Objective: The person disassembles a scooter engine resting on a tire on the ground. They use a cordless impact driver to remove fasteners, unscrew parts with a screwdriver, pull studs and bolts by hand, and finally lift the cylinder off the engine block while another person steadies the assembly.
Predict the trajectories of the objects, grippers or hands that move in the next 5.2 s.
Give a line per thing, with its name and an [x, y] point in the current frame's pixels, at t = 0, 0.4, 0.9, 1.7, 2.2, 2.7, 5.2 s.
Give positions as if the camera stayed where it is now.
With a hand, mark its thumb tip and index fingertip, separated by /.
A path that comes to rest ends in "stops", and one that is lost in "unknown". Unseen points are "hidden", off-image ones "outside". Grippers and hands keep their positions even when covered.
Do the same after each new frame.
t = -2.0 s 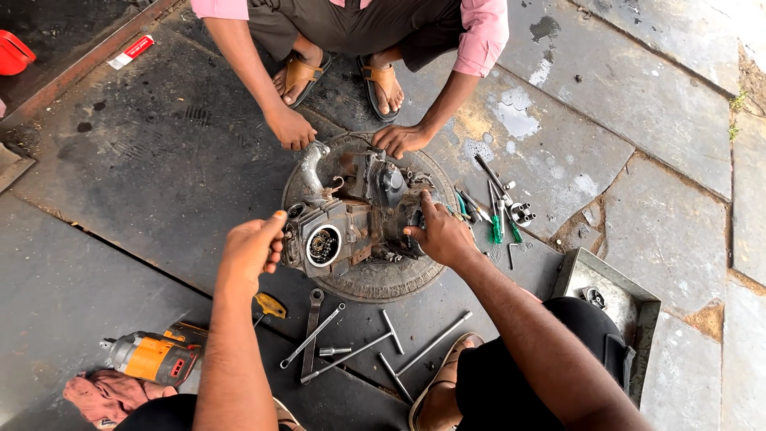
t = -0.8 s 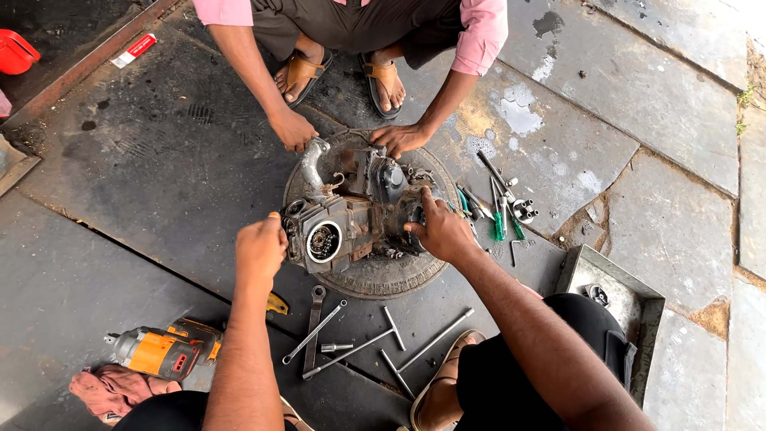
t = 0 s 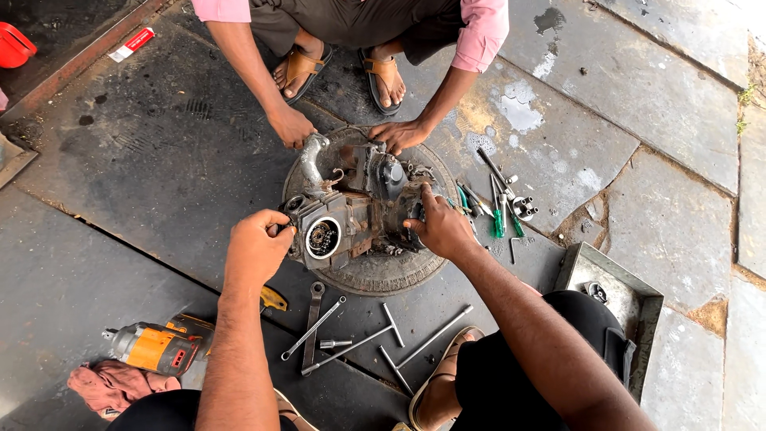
long green-handled screwdriver: [512, 217] [512, 217] [512, 217] [512, 217] [512, 217] [512, 217] [495, 208]
small metal nuts: [275, 229] [281, 222] [350, 297] [539, 260] hidden hidden hidden
left hand: [292, 231]/[288, 224] [282, 222]/[281, 221] [316, 261]/[334, 266] [471, 329]/[459, 316] [402, 386]/[397, 375] [329, 350]/[327, 346] unknown
right hand: [404, 224]/[428, 183] [401, 222]/[427, 181] [356, 272]/[344, 293] [539, 253]/[538, 244] [617, 292]/[608, 297] [603, 293]/[595, 297] [493, 213]/[502, 225]

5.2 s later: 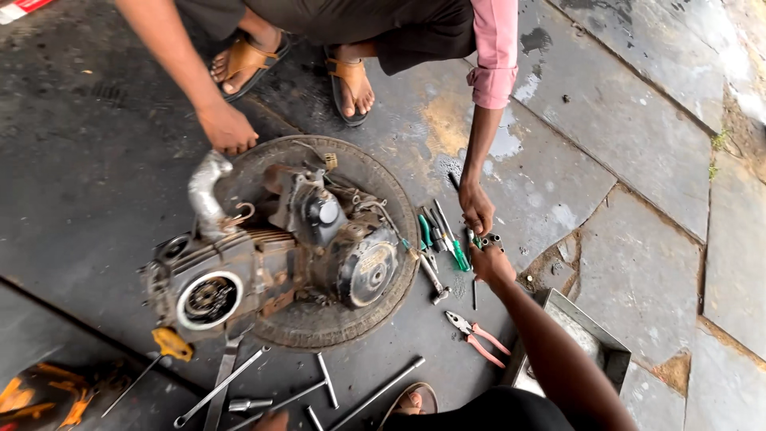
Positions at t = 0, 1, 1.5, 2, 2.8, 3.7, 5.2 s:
small metal cylinder head cover: [158, 291] [158, 291] [158, 291] [158, 291] [158, 291] [201, 261] [151, 254]
long green-handled screwdriver: [475, 239] [221, 378] [145, 406] [120, 398] [234, 391] [387, 377] [378, 388]
right hand: [472, 245]/[480, 260] [271, 316]/[259, 233] [233, 320]/[215, 224] [237, 317]/[217, 227] [237, 297]/[252, 245] [379, 313]/[365, 340] [353, 332]/[341, 364]

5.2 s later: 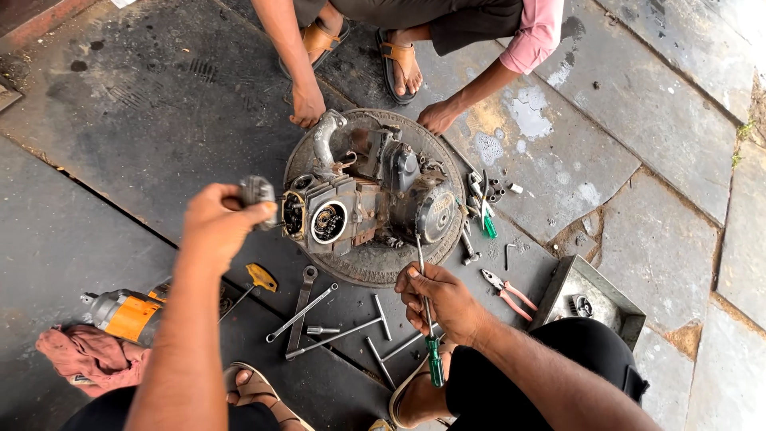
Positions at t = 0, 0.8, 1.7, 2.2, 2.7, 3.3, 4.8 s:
small metal cylinder head cover: [257, 200] [353, 268] [526, 212] hidden hidden hidden hidden
long green-handled screwdriver: [429, 315] [402, 292] [577, 249] [573, 252] [569, 254] [384, 289] [303, 315]
left hand: [272, 212]/[253, 196] [335, 250]/[350, 243] [339, 269]/[323, 261] [327, 292]/[310, 278] [333, 282]/[316, 264] [391, 304]/[379, 291] [305, 311]/[305, 312]
right hand: [411, 268]/[401, 292] [373, 261]/[373, 268] [542, 213]/[539, 214] [557, 287]/[559, 297] [593, 204]/[563, 210] [400, 228]/[376, 244] [397, 226]/[421, 173]

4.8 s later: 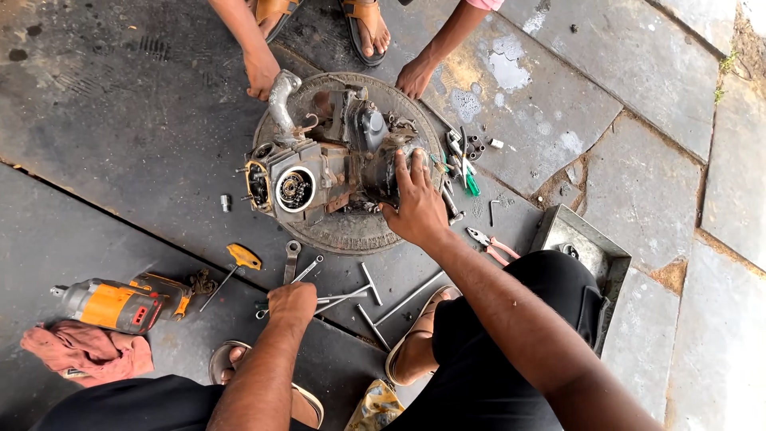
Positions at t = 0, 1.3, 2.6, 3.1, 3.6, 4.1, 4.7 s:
cylinder head with curved intake pipe: [291, 181] [291, 181] [300, 179] [294, 189] [289, 190] [274, 196] [249, 201]
long green-handled screwdriver: [299, 304] [377, 205] [393, 141] [382, 157] [376, 147] [436, 236] [435, 247]
left hand: [301, 300]/[302, 301] [335, 223]/[316, 208] [269, 183]/[254, 179] [251, 183]/[244, 179] [286, 188]/[236, 174] [276, 196]/[237, 177] [250, 197]/[214, 175]
right hand: [384, 208]/[404, 151] [369, 215]/[368, 208] [446, 125]/[425, 136] [429, 137]/[408, 151] [427, 127]/[406, 145] [453, 220]/[445, 241] [420, 245]/[430, 256]

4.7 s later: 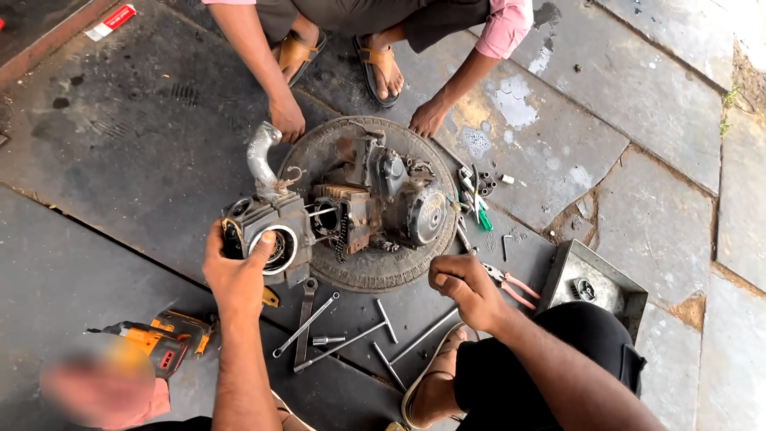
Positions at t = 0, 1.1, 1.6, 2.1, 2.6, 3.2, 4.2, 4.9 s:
cylinder head with curved intake pipe: [273, 237] [284, 236] [285, 240] [78, 314] [288, 283] [314, 272] [347, 291] [338, 298]
long green-handled screwdriver: [452, 278] hidden [448, 251] [428, 254] [392, 319] [389, 345] hidden hidden
left hand: [274, 233]/[239, 212] [288, 238]/[240, 215] [285, 246]/[241, 223] [69, 333]/[47, 320] [234, 281]/[254, 265] [260, 267]/[283, 248] [289, 275]/[316, 260] [283, 278]/[305, 269]
right hand: [439, 276]/[448, 287] [385, 307]/[392, 309] [395, 245]/[407, 256] [379, 235]/[394, 243] [368, 317]/[387, 323] [365, 361]/[384, 354] [386, 344]/[362, 312] [383, 387]/[371, 346]

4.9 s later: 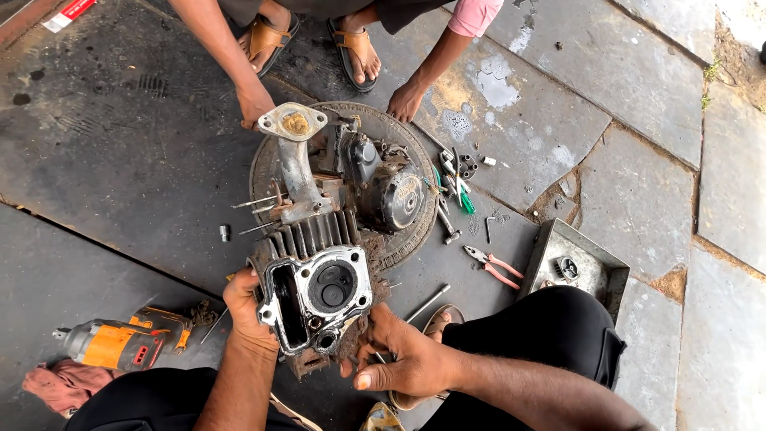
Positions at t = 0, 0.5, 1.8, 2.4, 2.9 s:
cylinder head with curved intake pipe: [312, 287] [316, 286] [325, 311] [333, 304] [342, 312]
left hand: [260, 269]/[282, 260] [261, 269]/[287, 258] [275, 304]/[304, 274] [308, 295]/[330, 244] [324, 303]/[339, 256]
right hand: [360, 375]/[349, 334] [362, 378]/[346, 325] [372, 388]/[369, 367] [421, 239]/[417, 226] [429, 222]/[427, 205]

